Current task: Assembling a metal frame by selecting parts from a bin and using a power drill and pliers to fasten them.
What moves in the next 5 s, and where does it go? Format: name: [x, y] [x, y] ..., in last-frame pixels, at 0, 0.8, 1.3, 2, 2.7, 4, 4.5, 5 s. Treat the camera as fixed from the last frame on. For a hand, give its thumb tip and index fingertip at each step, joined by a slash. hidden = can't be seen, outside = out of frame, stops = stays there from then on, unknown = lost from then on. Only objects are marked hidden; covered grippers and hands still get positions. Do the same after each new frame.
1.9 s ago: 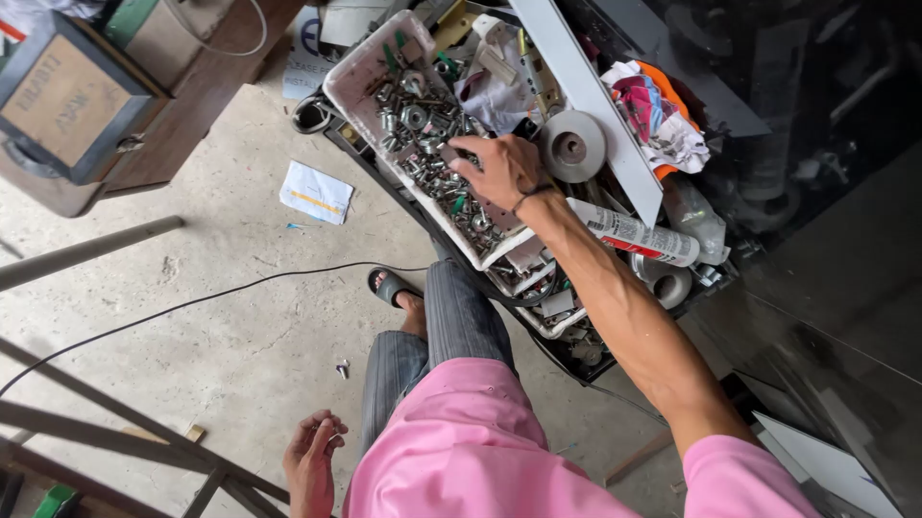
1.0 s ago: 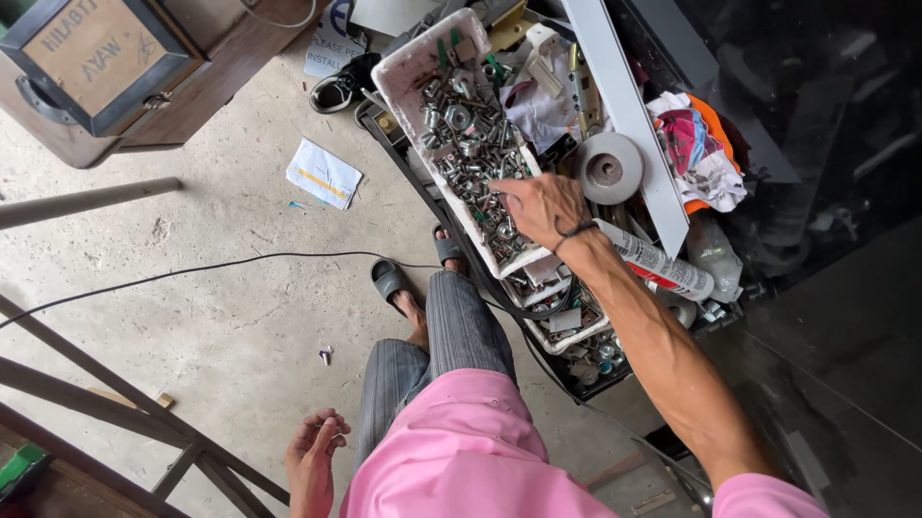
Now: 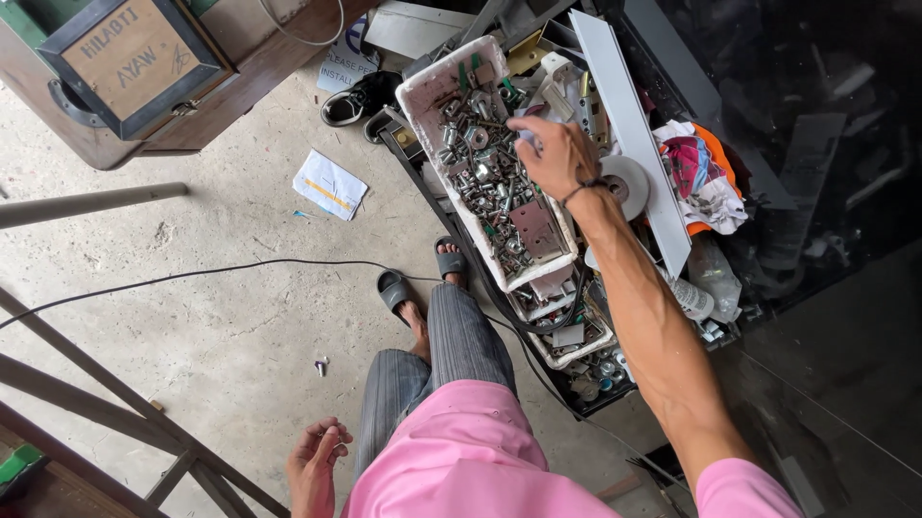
flat metal hinge: [534, 229] [534, 229] [534, 229] [534, 229] [534, 229] [528, 196] [507, 173] [510, 151]
left hand: [334, 429]/[336, 422] [333, 425]/[336, 419] [331, 429]/[333, 422] [373, 331]/[380, 343] [513, 207]/[519, 162] [518, 178]/[516, 164] [495, 144]/[504, 135] [503, 189]/[516, 194]
right hand: [519, 137]/[511, 120] [500, 183]/[503, 171] [540, 169]/[549, 150] [559, 230]/[572, 211] [554, 231]/[569, 218] [524, 295]/[538, 280] [535, 273]/[570, 246] [528, 291]/[546, 265]

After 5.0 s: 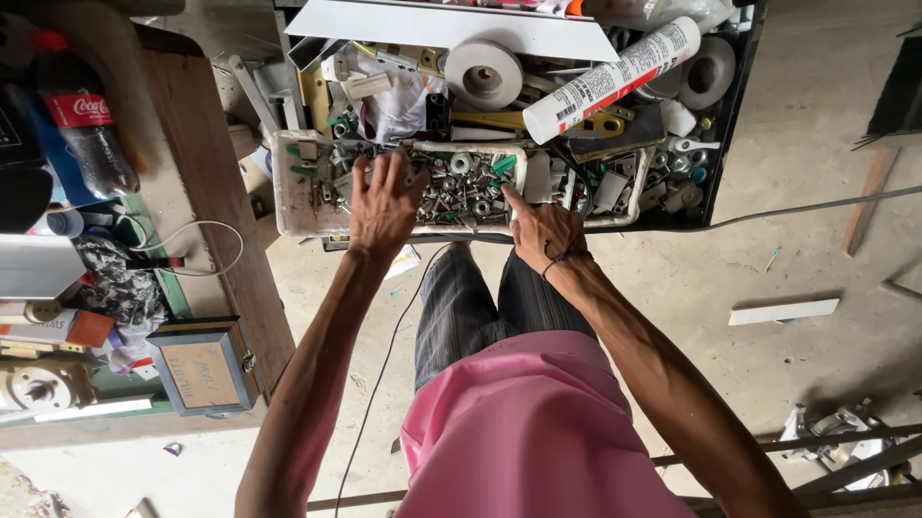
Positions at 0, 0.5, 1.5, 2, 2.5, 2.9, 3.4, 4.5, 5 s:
flat metal hinge: [377, 167] [358, 166] [338, 178] [368, 159] [366, 153] [357, 163] [357, 163] [350, 167] [338, 167]
left hand: [407, 192]/[418, 184] [405, 183]/[410, 188] [411, 194]/[415, 171] [393, 194]/[398, 175] [374, 171]/[398, 165] [383, 203]/[391, 205] [415, 197]/[415, 188] [442, 167]/[434, 160] [429, 179]/[416, 154]
right hand: [515, 222]/[505, 187] [472, 192]/[459, 166] [495, 218]/[480, 188] [495, 208]/[483, 192] [486, 217]/[476, 191] [472, 199]/[448, 169] [511, 199]/[496, 170] [539, 251]/[524, 246] [513, 246]/[503, 217]

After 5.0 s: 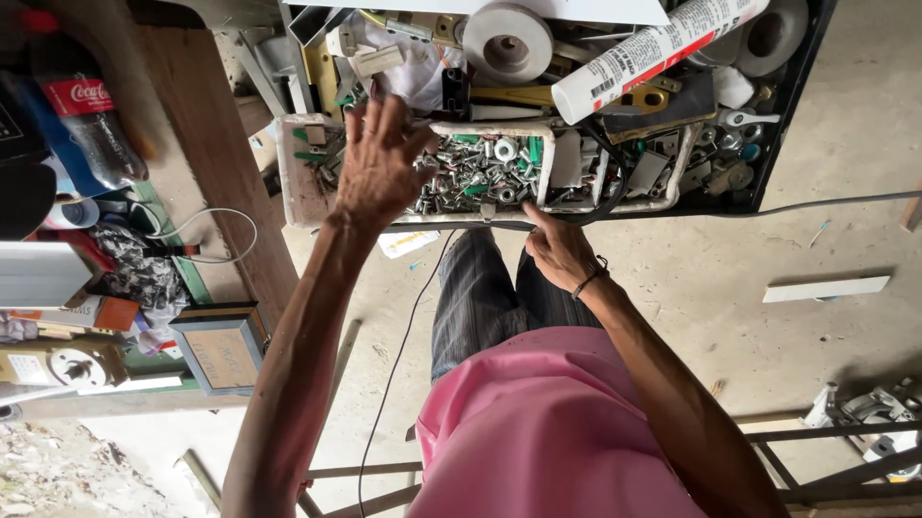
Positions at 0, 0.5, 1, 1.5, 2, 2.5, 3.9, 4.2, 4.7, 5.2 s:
flat metal hinge: [346, 155] [338, 156] [358, 143] [369, 155] stops
left hand: [443, 167]/[429, 139] [417, 134]/[415, 136] [440, 161]/[445, 168] [504, 181]/[515, 153] [461, 170]/[465, 171] [469, 174]/[461, 178] [471, 171]/[490, 158] [460, 172]/[483, 165] [481, 173]/[489, 174] [499, 165]/[515, 164]
right hand: [535, 235]/[525, 203] [530, 245]/[526, 206] [461, 247]/[475, 187] [539, 269]/[518, 247] [535, 233]/[528, 196] [520, 233]/[527, 187] [512, 268]/[513, 212] [521, 231]/[536, 179] [501, 268]/[504, 210] [556, 280]/[546, 248]

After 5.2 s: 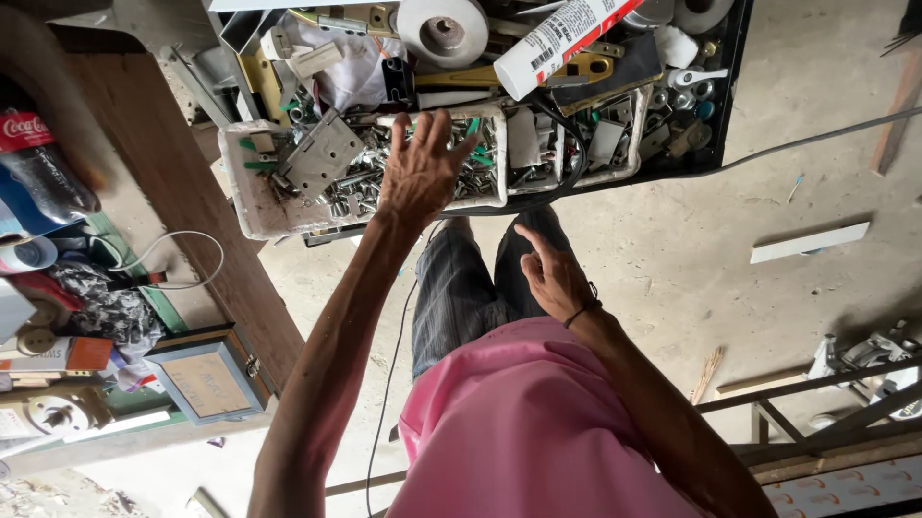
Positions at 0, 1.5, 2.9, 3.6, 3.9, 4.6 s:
left hand: [451, 148]/[467, 145] [594, 266]/[585, 241] [490, 273]/[490, 264] [507, 268]/[508, 260] [505, 275]/[504, 266] [517, 279]/[517, 268]
right hand: [527, 259]/[514, 228] [630, 239]/[603, 230] [622, 157]/[628, 121] [583, 173]/[584, 132] [630, 133]/[621, 121] [625, 146]/[622, 137]

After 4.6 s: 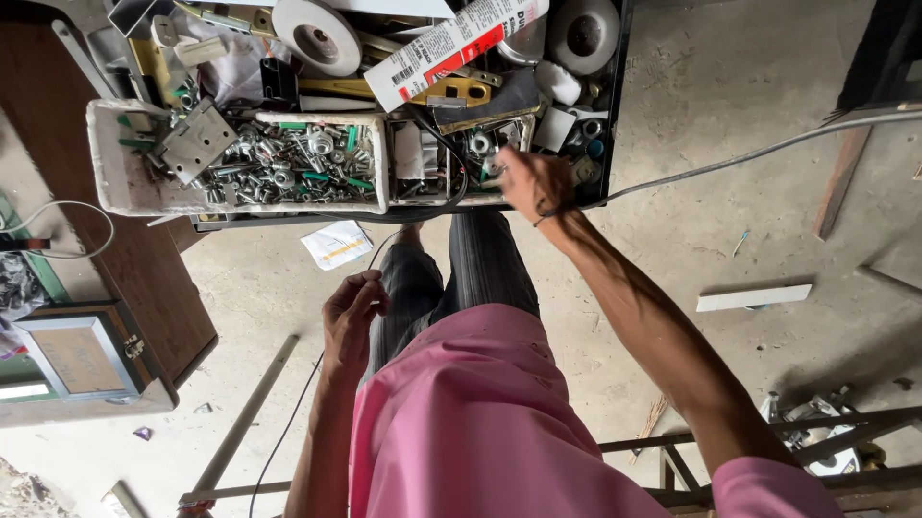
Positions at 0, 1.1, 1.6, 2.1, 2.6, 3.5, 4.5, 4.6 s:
left hand: [376, 285]/[380, 275] [383, 345]/[386, 333] [399, 403]/[400, 389] [451, 467]/[448, 454] [418, 460]/[417, 447] [398, 436]/[397, 414] [430, 431]/[422, 421] [418, 418]/[412, 409]
right hand: [505, 172]/[499, 163] [483, 175]/[481, 163] [483, 165]/[489, 156] [472, 149]/[476, 140] [482, 161]/[448, 149] [480, 121]/[484, 108] [497, 126]/[494, 121] [482, 120]/[491, 122]

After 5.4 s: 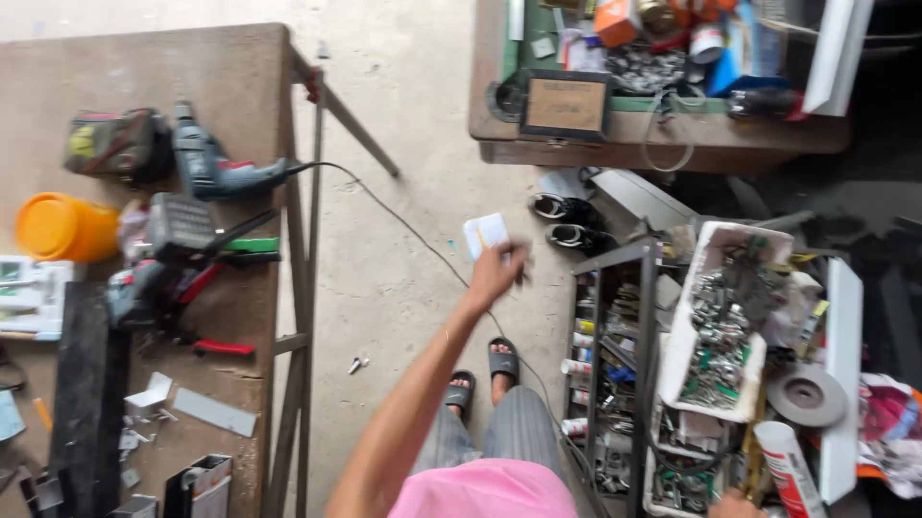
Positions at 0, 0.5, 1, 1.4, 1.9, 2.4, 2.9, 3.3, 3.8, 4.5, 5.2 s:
small silver screw: hidden hidden hidden outside outside [140, 504] [152, 507] [161, 509] [173, 511] [182, 499] hidden
grey oval slotted plate: hidden hidden [338, 387] [338, 387] [299, 443] [209, 378] stops
cordless impact driver: [161, 259] [161, 259] [161, 259] [161, 259] [161, 259] [117, 285] [137, 268] [227, 334] [275, 441] [230, 473] [258, 447]
black aluminium channel with white film: [199, 486] [199, 486] [199, 486] [199, 486] [199, 486] [199, 486] [199, 486] [199, 486] [199, 486] [199, 486] outside
left hand: [527, 250]/[530, 252] [632, 399]/[633, 364] [328, 436]/[333, 426] outside outside [142, 500]/[137, 501] [139, 515]/[149, 502] outside outside/[180, 501] [176, 501]/[186, 492] outside/[133, 517]
right hand: [724, 495]/[740, 490] [643, 443]/[635, 447] [351, 427]/[358, 422] [176, 440]/[141, 415] [206, 464]/[200, 455] [166, 306]/[105, 279] [163, 282]/[130, 254] [198, 395]/[185, 377] [204, 490]/[196, 464] outside/[133, 497] [166, 502]/[151, 464]

